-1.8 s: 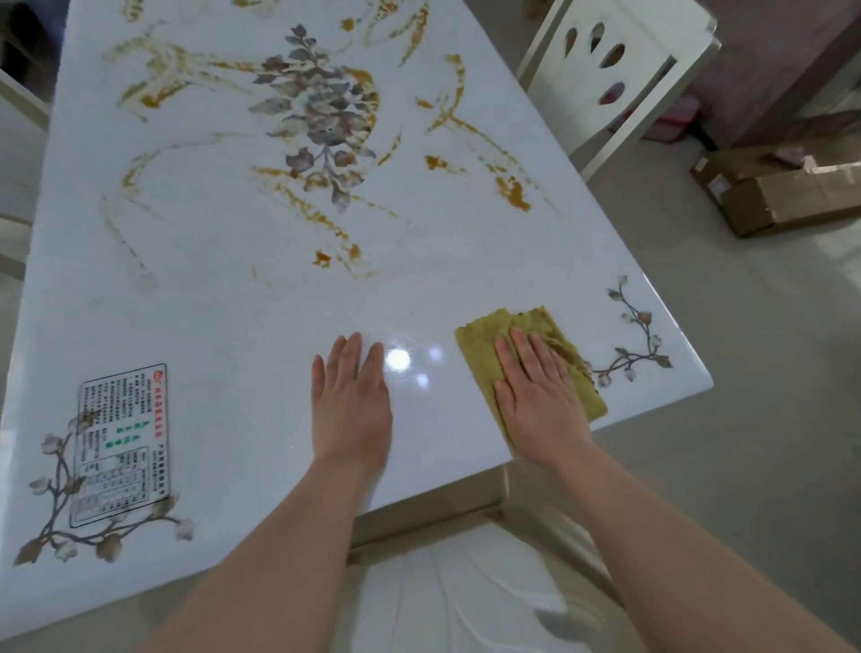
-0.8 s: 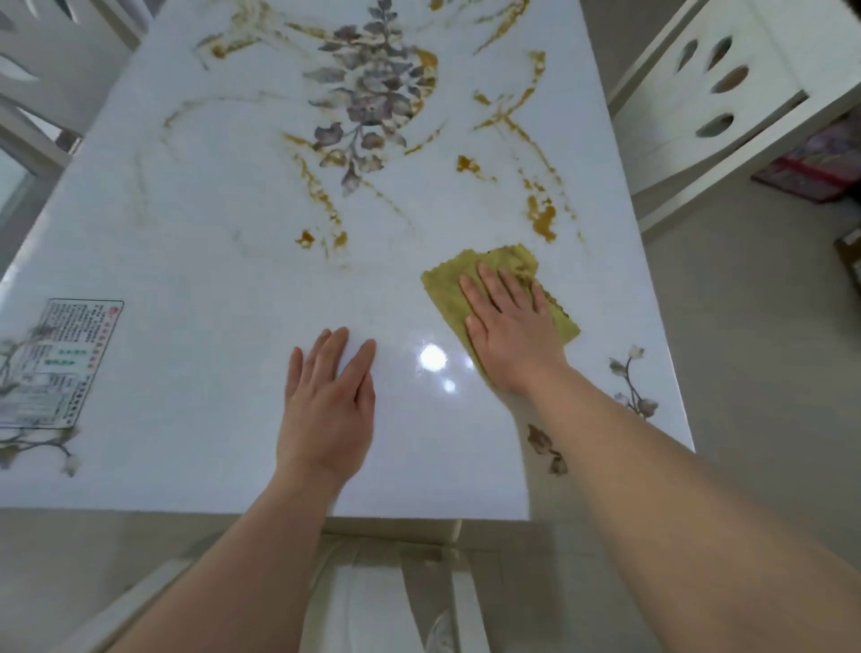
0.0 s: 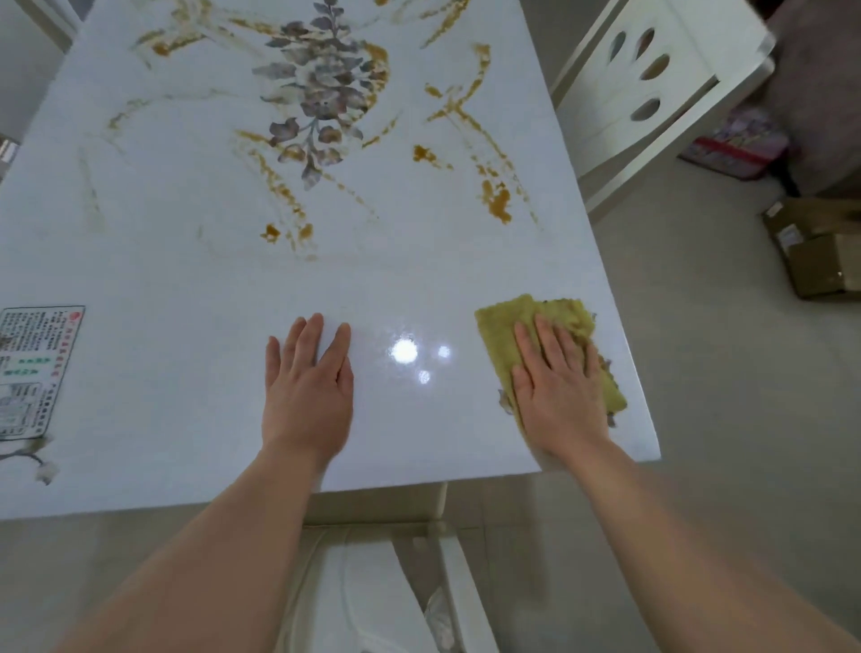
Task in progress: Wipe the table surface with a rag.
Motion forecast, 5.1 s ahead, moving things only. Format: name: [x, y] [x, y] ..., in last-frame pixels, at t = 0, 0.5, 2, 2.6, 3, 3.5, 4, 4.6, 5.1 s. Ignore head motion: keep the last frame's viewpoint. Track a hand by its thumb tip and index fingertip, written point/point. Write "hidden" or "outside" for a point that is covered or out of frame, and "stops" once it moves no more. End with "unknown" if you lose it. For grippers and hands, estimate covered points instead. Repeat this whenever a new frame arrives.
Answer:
yellow-green rag: [549, 361] [562, 385] [547, 262] [518, 239] [512, 161] [480, 181] [479, 193] [379, 226] [376, 258]
left hand: [340, 357]/[339, 321] [396, 362]/[393, 327] [465, 346]/[436, 323] [448, 288]/[425, 269] [453, 283]/[424, 272] [451, 280]/[417, 275] [447, 283]/[414, 277] [339, 347]/[302, 354] [335, 344]/[297, 351]
right hand: [523, 364]/[523, 321] [532, 396]/[531, 350] [531, 277]/[507, 246] [514, 258]/[483, 238] [496, 170]/[477, 147] [475, 194]/[440, 180] [469, 209]/[439, 188] [372, 241]/[334, 228] [380, 291]/[342, 284]

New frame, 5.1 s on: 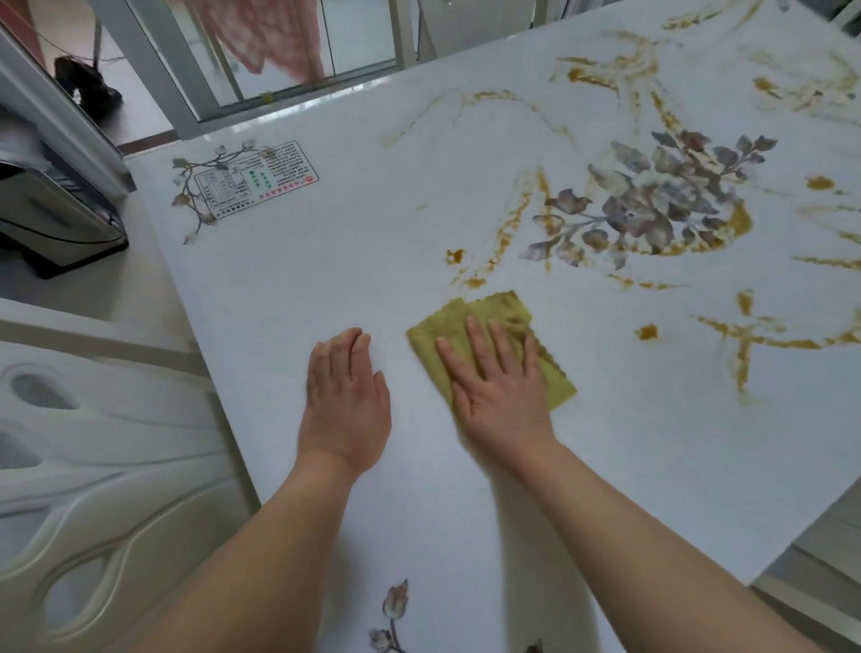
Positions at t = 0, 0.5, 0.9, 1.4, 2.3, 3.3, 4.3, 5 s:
yellow-green rag: [490, 359] [499, 269] [478, 293] [442, 212] [408, 182] [462, 214] [542, 339] [596, 391]
left hand: [374, 374]/[358, 344] [374, 373]/[351, 341] [357, 348]/[343, 325] [321, 270]/[299, 251] [313, 265]/[286, 249] [311, 268]/[281, 246] [345, 450]/[319, 417] [367, 536]/[333, 499]
right hand: [457, 384]/[446, 343] [472, 275]/[463, 237] [451, 309]/[441, 275] [418, 217]/[407, 183] [384, 185]/[378, 152] [433, 220]/[438, 185] [505, 343]/[511, 299] [568, 406]/[555, 353]

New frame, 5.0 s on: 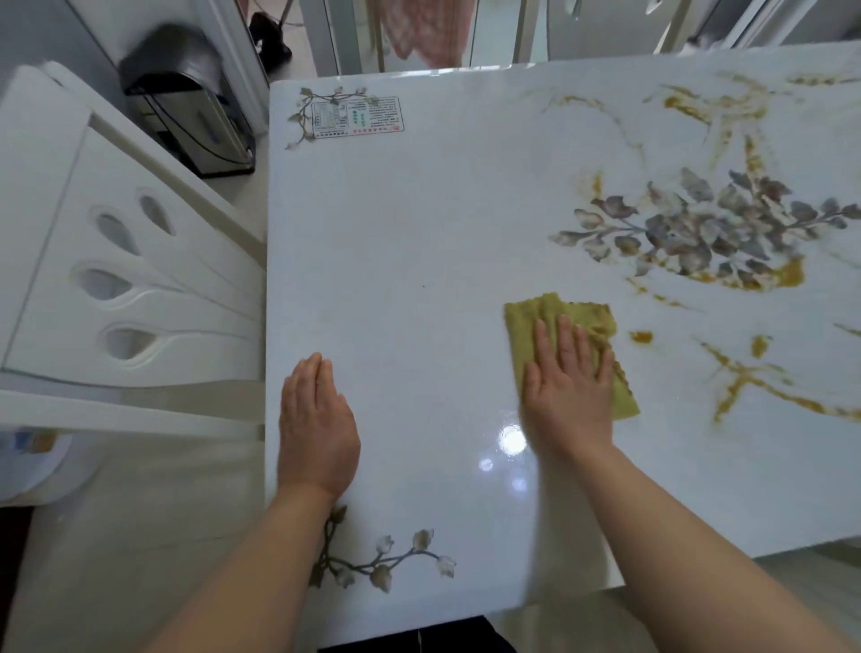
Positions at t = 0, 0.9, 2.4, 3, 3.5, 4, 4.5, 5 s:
yellow-green rag: [568, 361] [580, 489] [666, 323] [722, 381] [830, 427] [768, 453] outside [805, 349]
left hand: [333, 397]/[320, 365] [342, 469]/[341, 416] [573, 383]/[561, 352] [572, 381]/[561, 348] [568, 387]/[561, 353] [631, 427]/[623, 387] [670, 425]/[652, 389] [669, 423]/[650, 388]
right hand: [535, 363]/[545, 321] [544, 489]/[564, 431] [639, 329]/[629, 292] [691, 382]/[701, 339] [793, 417]/[809, 380] [747, 476]/[728, 423] [849, 417]/[854, 371] [785, 355]/[772, 314]

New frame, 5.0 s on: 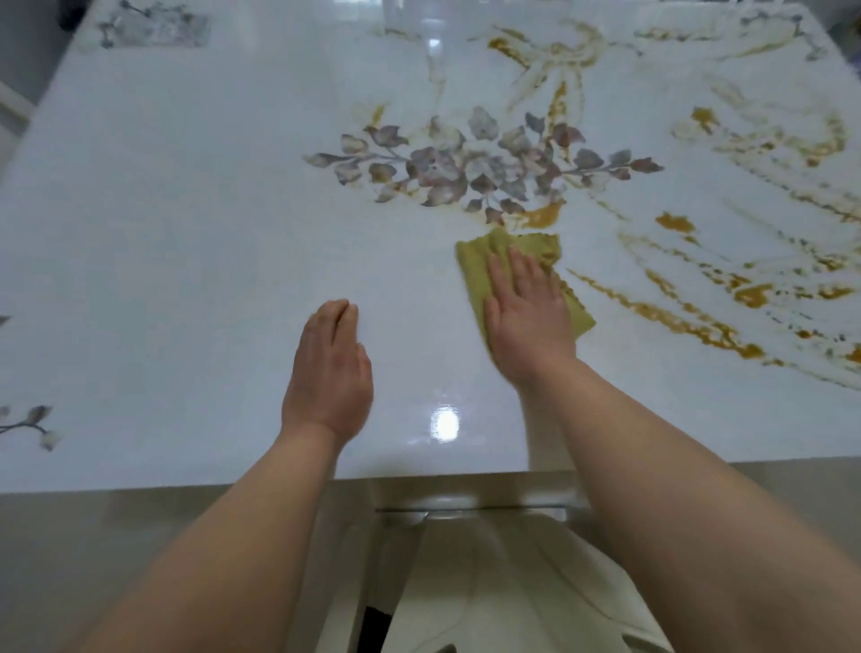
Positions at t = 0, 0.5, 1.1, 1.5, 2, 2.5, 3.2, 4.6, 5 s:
yellow-green rag: [521, 289] [425, 261] [467, 210] [370, 165] [385, 157] [463, 144] [488, 236] [326, 292] [236, 286]
left hand: [352, 346]/[345, 310] [338, 316]/[335, 282] [311, 228]/[306, 198] [310, 224]/[300, 204] [309, 218]/[302, 198] [308, 216]/[302, 194] [300, 233]/[290, 198] [177, 350]/[173, 322] [153, 363]/[144, 335]
right hand: [493, 292]/[498, 251] [396, 270]/[397, 229] [436, 210]/[448, 174] [346, 174]/[344, 144] [365, 168]/[363, 135] [433, 135]/[452, 109] [454, 224]/[484, 196] [295, 301]/[292, 262] [196, 308]/[190, 266]

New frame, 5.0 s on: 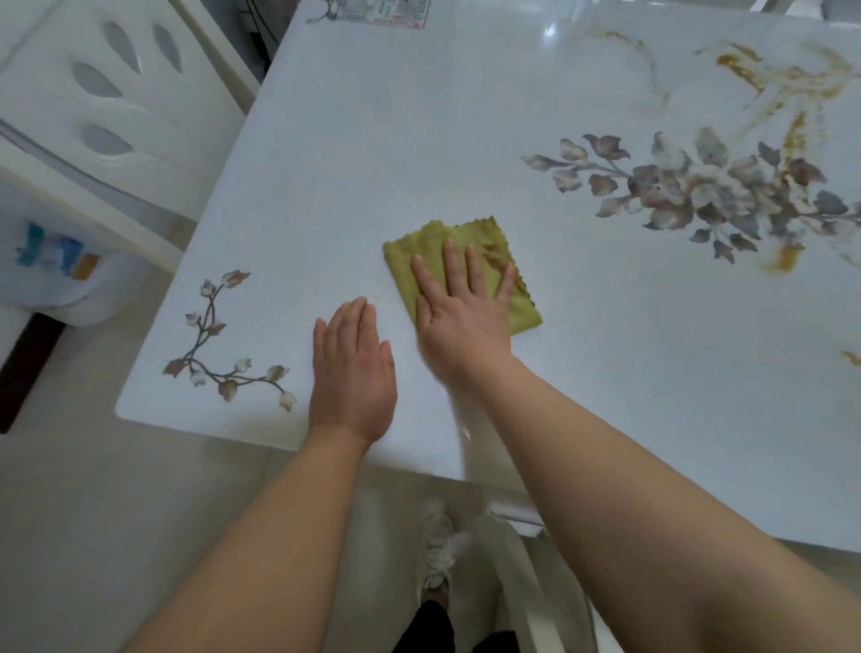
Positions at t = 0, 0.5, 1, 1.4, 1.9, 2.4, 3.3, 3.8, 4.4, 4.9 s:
yellow-green rag: [460, 280] [651, 409] outside outside [855, 378] [857, 280] outside outside outside outside
left hand: [380, 343]/[364, 312] [497, 389]/[485, 352] [706, 399]/[696, 349] [741, 394]/[730, 356] [737, 396]/[728, 356] [739, 394]/[732, 355] [738, 398]/[729, 358] outside outside outside
right hand: [422, 296]/[418, 253] [617, 434]/[603, 383] [853, 449]/[841, 391] outside/[859, 327] [816, 383]/[823, 334] [831, 279]/[836, 240] outside outside outside outside

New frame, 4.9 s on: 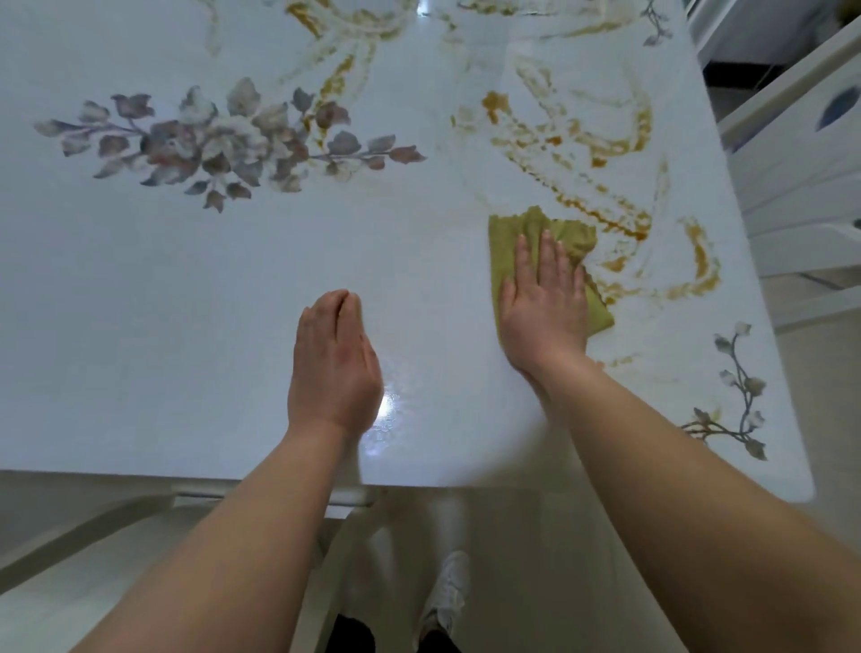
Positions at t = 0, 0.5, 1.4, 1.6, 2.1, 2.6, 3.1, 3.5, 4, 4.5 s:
yellow-green rag: [546, 273] [463, 260] [438, 262] [434, 267] [434, 262] [571, 247] [588, 310] [478, 359] [725, 378] [590, 338]
left hand: [354, 340]/[350, 303] [355, 341]/[350, 304] [353, 342]/[349, 305] [354, 341]/[348, 304] [356, 340]/[350, 303] [355, 340]/[352, 305] [353, 340]/[353, 307] [345, 354]/[348, 319] [491, 381]/[486, 340] [519, 375]/[504, 340]
right hand: [510, 277]/[529, 235] [434, 272]/[429, 231] [457, 284]/[451, 256] [420, 290]/[423, 235] [430, 290]/[420, 244] [553, 268]/[579, 228] [579, 340]/[597, 291] [455, 391]/[476, 336] [704, 406]/[725, 355] [601, 377]/[578, 325]

